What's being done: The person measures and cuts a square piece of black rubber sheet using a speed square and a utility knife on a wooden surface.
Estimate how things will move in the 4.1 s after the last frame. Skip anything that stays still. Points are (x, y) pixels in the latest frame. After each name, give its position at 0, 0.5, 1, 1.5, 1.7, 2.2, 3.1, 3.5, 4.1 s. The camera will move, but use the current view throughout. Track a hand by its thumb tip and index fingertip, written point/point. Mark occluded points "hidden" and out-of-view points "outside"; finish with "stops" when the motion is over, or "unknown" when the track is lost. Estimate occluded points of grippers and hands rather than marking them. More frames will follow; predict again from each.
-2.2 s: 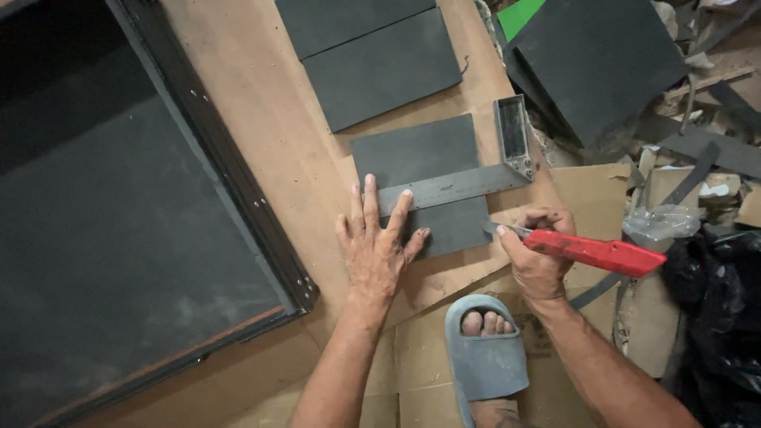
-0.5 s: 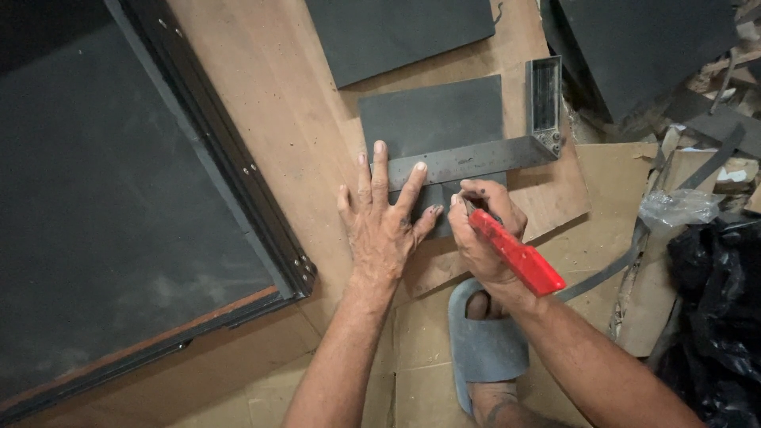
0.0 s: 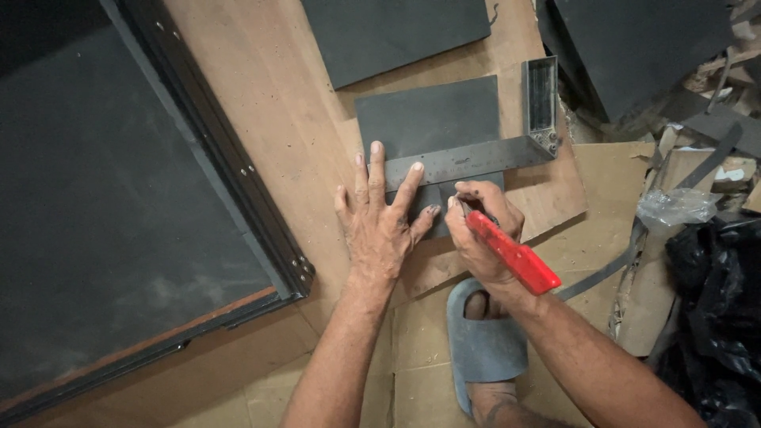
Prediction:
red utility knife: (505, 246) (520, 239) (707, 246) (748, 213) (639, 140) (586, 98) (484, 162) (478, 133) (470, 122)
metal try square: (473, 159) (473, 159) (475, 161) (477, 162) (478, 162) (512, 201) (416, 208) (406, 162) (391, 169)
square black rubber sheet: (430, 159) (430, 159) (430, 159) (430, 159) (430, 159) (430, 159) (432, 165) (424, 154) (414, 141)
thick black rectangular panel: (400, 24) (400, 24) (400, 24) (400, 24) (400, 24) (400, 24) (400, 24) (404, 10) (418, 1)
left hand: (437, 209)/(418, 172) (437, 209)/(419, 171) (436, 208)/(416, 166) (430, 204)/(405, 199) (427, 208)/(406, 184) (447, 242)/(430, 267) (446, 276)/(402, 234) (441, 216)/(401, 177) (439, 269)/(413, 197)
right hand: (458, 200)/(461, 186) (456, 196)/(463, 187) (629, 164)/(629, 146) (684, 167)/(699, 146) (605, 109)/(611, 71) (584, 129)/(585, 105) (470, 199)/(504, 178) (464, 182)/(498, 150) (466, 167)/(492, 130)

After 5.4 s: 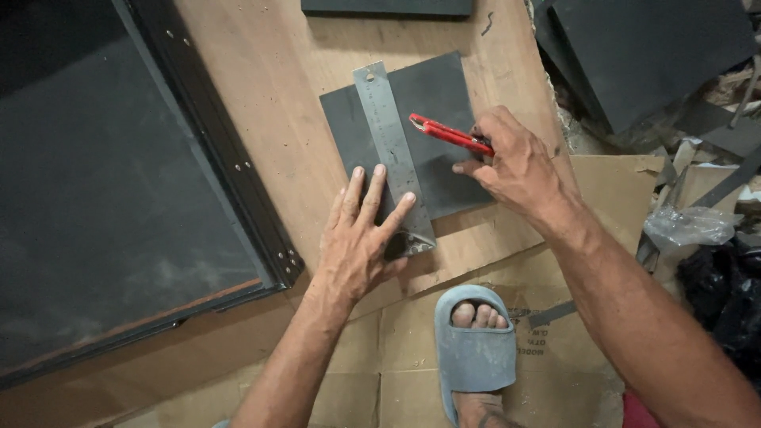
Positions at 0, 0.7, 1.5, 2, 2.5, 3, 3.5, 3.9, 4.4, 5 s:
red utility knife: (454, 137) (457, 137) (454, 154) (452, 152) (508, 170) (479, 167) (479, 169) (480, 170) (479, 171) (675, 184)
left hand: (404, 265)/(413, 197) (402, 262)/(407, 196) (402, 229)/(403, 198) (413, 263)/(405, 197) stops
right hand: (456, 171)/(473, 141) (458, 169)/(475, 140) (457, 171)/(479, 150) (458, 168)/(478, 150) (494, 193)/(513, 169) (472, 191)/(494, 176) (473, 191)/(492, 177) (475, 192)/(494, 176) (473, 193)/(492, 176) (625, 189)/(636, 154)

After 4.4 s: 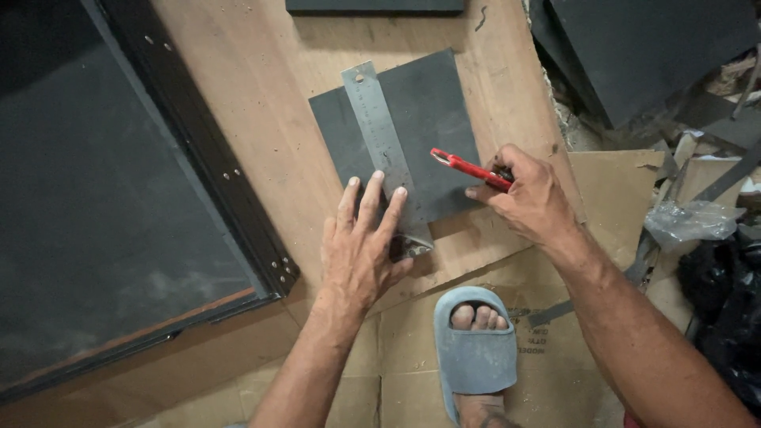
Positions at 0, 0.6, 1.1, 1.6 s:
red utility knife: (474, 171) (676, 185) (622, 235) (524, 192)
left hand: (406, 263)/(401, 193) (404, 267)/(401, 192) (388, 267)/(402, 190) (400, 277)/(401, 190)
right hand: (469, 194)/(488, 176) (624, 191)/(636, 154) (670, 278)/(619, 200) (513, 221)/(504, 199)

